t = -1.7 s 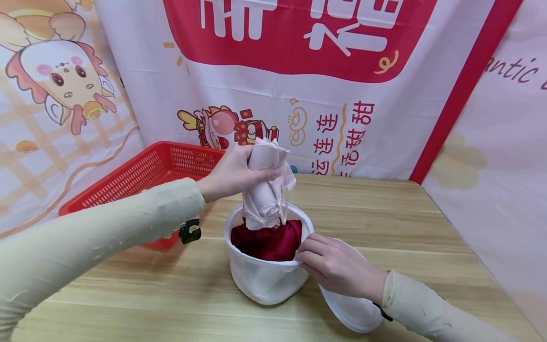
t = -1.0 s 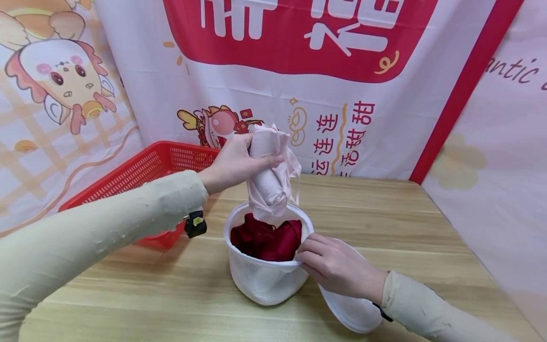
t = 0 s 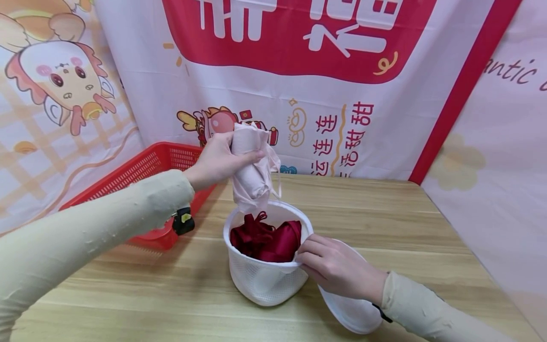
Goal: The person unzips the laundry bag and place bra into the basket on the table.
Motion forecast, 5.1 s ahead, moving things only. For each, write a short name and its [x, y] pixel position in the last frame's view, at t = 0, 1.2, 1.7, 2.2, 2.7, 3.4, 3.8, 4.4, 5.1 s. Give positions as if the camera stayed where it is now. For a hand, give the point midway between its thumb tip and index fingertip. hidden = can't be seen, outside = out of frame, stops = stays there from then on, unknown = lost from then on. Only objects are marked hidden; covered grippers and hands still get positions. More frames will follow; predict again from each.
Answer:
light pink bra: [252, 166] [192, 140] [171, 147] [157, 175] [152, 198] [154, 209] stops
left hand: [254, 149] [190, 126] [170, 134] [162, 164] [168, 188] [166, 208] [169, 213] [171, 202] [193, 173]

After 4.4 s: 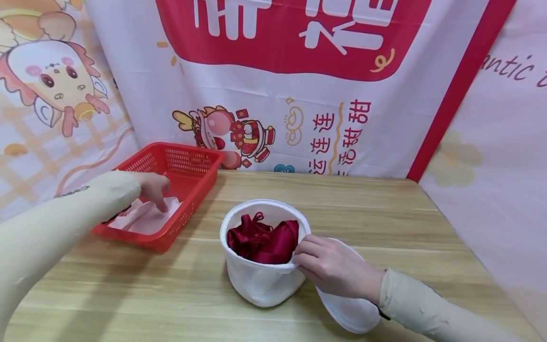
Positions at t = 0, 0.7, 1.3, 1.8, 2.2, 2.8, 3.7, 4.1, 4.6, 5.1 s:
left hand: [167, 203] [188, 174] [231, 186] [256, 212] [261, 226] [268, 246] [266, 249] [263, 246] stops

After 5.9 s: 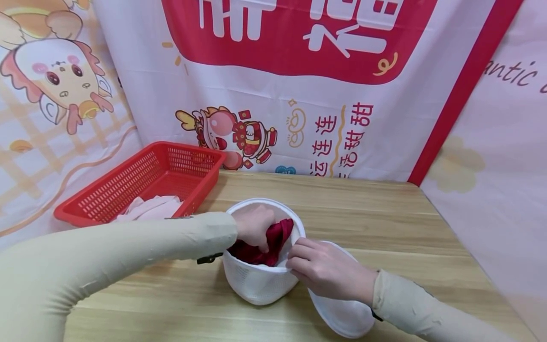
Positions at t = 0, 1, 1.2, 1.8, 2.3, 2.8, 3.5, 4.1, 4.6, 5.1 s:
dark red bra: [264, 244] [263, 238] [263, 236] [264, 226] [264, 213] [260, 195] [240, 169] [200, 152] [169, 171] [155, 201]
left hand: [267, 243] [274, 229] [273, 228] [270, 216] [266, 203] [259, 187] [238, 159] [198, 145] [173, 162] [164, 191]

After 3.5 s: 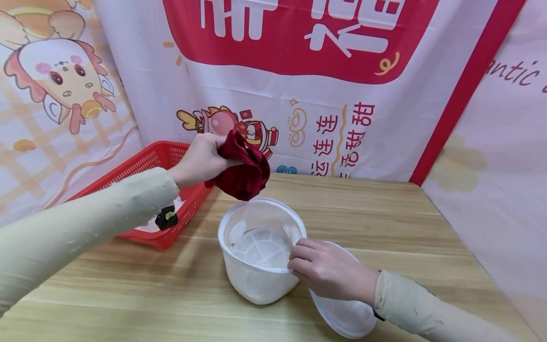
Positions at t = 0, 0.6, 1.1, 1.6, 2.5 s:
dark red bra: [243, 168] [203, 152] [171, 171] [157, 200] [157, 203]
left hand: [240, 159] [200, 145] [175, 161] [166, 191] [166, 195]

